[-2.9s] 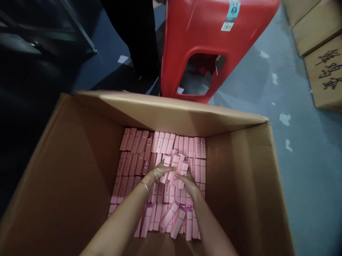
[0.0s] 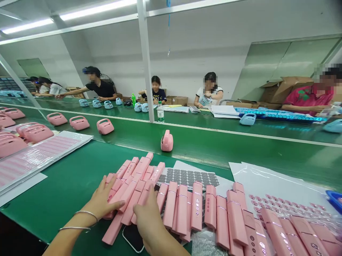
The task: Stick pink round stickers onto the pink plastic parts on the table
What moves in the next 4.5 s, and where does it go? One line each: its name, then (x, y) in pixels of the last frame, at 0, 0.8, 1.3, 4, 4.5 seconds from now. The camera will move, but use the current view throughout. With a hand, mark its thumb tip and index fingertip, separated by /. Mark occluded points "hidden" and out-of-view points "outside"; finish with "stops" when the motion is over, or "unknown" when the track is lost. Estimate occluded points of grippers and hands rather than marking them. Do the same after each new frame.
right hand: (136, 208)/(151, 183) (134, 219)/(135, 201) (135, 217)/(138, 200) unknown

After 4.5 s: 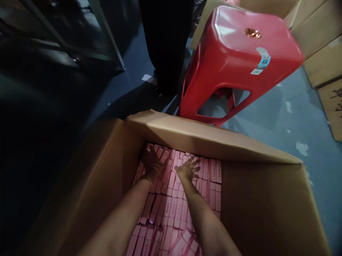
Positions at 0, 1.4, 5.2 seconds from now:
bunch of pink plastic parts: (162, 165) (152, 188) hidden
left hand: (164, 160)/(150, 146) (150, 176)/(143, 167) unknown
right hand: (181, 163)/(191, 157) (153, 187)/(170, 173) unknown

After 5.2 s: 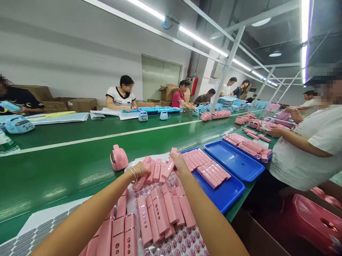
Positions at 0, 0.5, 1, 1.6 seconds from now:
bunch of pink plastic parts: (144, 174) (151, 171) (142, 171) hidden
small bunch of pink plastic parts: (168, 166) outside (180, 248) (187, 248)
left hand: (150, 170)/(147, 169) (156, 177)/(151, 167) (151, 168)/(148, 167) unknown
right hand: (170, 152)/(171, 151) outside outside/(178, 241) outside

